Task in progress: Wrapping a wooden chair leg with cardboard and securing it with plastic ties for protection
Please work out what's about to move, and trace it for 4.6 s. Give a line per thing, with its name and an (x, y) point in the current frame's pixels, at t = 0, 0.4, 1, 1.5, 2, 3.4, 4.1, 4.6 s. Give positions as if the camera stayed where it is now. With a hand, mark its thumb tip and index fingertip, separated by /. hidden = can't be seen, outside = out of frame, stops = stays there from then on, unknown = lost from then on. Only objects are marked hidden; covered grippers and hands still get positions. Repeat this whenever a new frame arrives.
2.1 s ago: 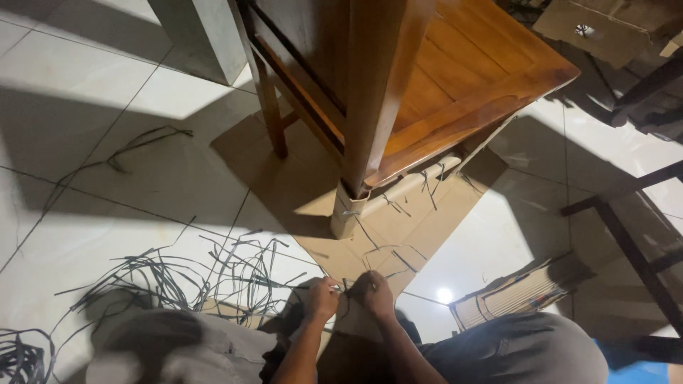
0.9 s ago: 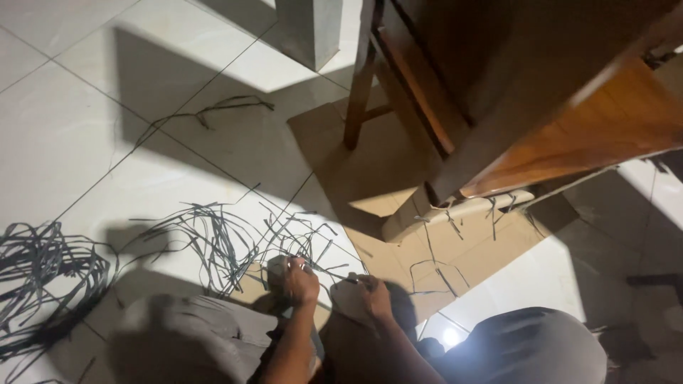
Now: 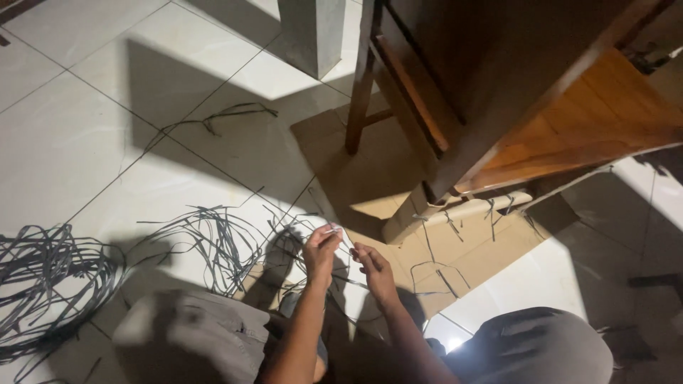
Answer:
thin dark plastic tie: (343, 239) (375, 246) (414, 256) (439, 232) (406, 221) (390, 225) (392, 221) (397, 219)
left hand: (342, 232)/(332, 226) (373, 239)/(371, 236) (415, 252)/(405, 241) (402, 219)/(389, 216) (400, 231)/(386, 203) (388, 235)/(387, 198) (393, 222)/(388, 203) (388, 221)/(385, 211)
right hand: (361, 251)/(356, 247) (387, 258)/(382, 263) (422, 258)/(414, 262) (445, 248)/(436, 249) (416, 214)/(410, 207) (392, 226)/(402, 209) (392, 220)/(408, 212) (402, 218)/(412, 221)

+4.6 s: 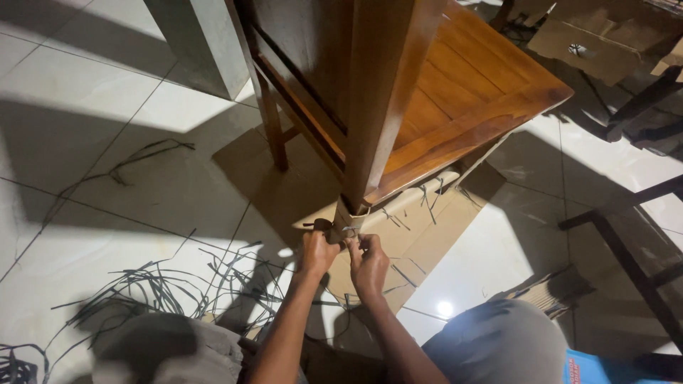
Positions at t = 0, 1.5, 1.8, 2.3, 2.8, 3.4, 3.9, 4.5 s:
left hand: (335, 246)/(332, 235) (352, 247)/(348, 246) (350, 251)/(347, 247) (343, 256)/(344, 248) (337, 252)/(340, 248) (343, 243)/(344, 241) (344, 244)/(340, 241) (341, 242)/(336, 244)
right hand: (348, 240)/(359, 240) (344, 260)/(341, 261) (355, 257)/(350, 258) (345, 243)/(348, 246) (345, 250)/(345, 246) (342, 249)/(344, 250) (346, 252)/(346, 247) (341, 255)/(342, 250)

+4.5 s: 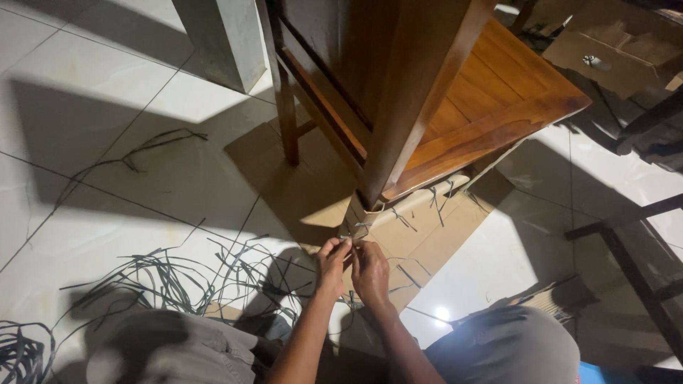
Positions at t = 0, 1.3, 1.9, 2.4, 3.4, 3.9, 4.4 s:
left hand: (351, 239)/(346, 241) (343, 234)/(340, 236) (342, 234)/(339, 236) (337, 234)/(328, 229) (353, 242)/(353, 244) stops
right hand: (352, 251)/(352, 246) (368, 251)/(363, 243) (367, 252)/(363, 246) (367, 255)/(361, 249) (361, 249)/(356, 242) (361, 242)/(361, 239) (361, 242)/(361, 240)

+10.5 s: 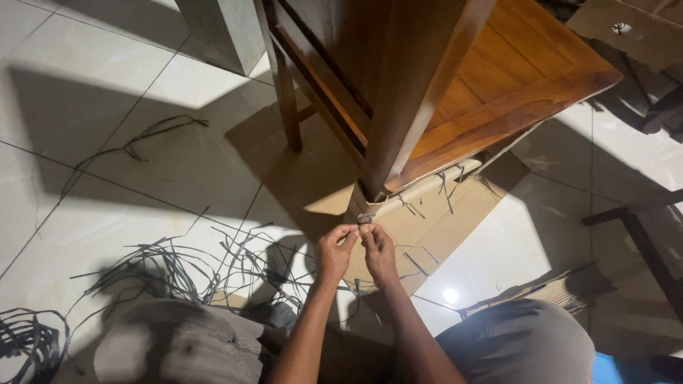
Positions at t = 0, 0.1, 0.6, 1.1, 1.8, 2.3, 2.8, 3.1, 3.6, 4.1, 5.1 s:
thin dark plastic tie: hidden hidden hidden hidden hidden hidden hidden hidden hidden (290, 278) (253, 239)
left hand: (356, 235)/(358, 229) (355, 235)/(356, 229) (354, 229)/(356, 226) (348, 226)/(350, 225) (355, 228)/(355, 227) (349, 229)/(350, 227) (346, 228)/(346, 228) (345, 225)/(344, 225) (318, 239)/(318, 238) (288, 281)/(292, 278) (266, 242)/(258, 239)
right hand: (362, 227)/(358, 235) (361, 225)/(359, 234) (361, 227)/(361, 231) (365, 231)/(364, 239) (368, 232)/(367, 240) (371, 230)/(369, 240) (371, 234)/(367, 242) (371, 236)/(369, 246) (368, 262)/(368, 269) (335, 276)/(338, 278) (332, 276)/(333, 280)

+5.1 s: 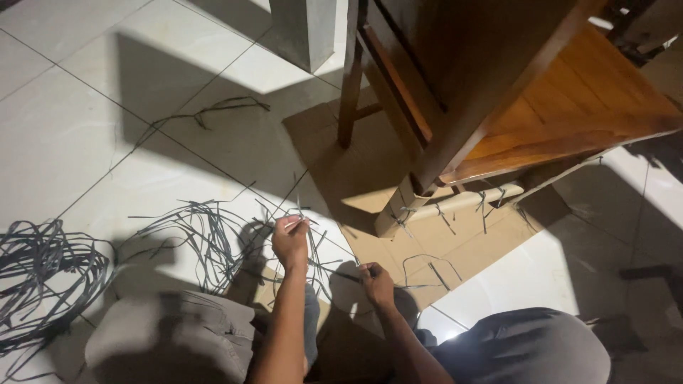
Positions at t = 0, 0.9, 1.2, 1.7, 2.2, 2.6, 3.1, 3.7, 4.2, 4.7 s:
thin dark plastic tie: (298, 215) (371, 227) (383, 232) (402, 237) (396, 239) (396, 242) (391, 246) (391, 255) stops
left hand: (309, 221)/(301, 217) (360, 217)/(357, 215) (385, 228)/(383, 232) (372, 213)/(368, 215) (371, 227)/(368, 236) (367, 230)/(369, 232) (374, 241)/(373, 240) (398, 259)/(391, 260) (395, 261)/(390, 260) (391, 262)/(391, 260)
right hand: (361, 267)/(361, 272) (395, 242)/(389, 246) (397, 245)/(393, 250) (436, 257)/(433, 254) (415, 225)/(411, 223) (412, 226)/(406, 225) (413, 252)/(408, 256) (390, 271)/(389, 272) (405, 261)/(403, 263) (396, 255)/(395, 261)

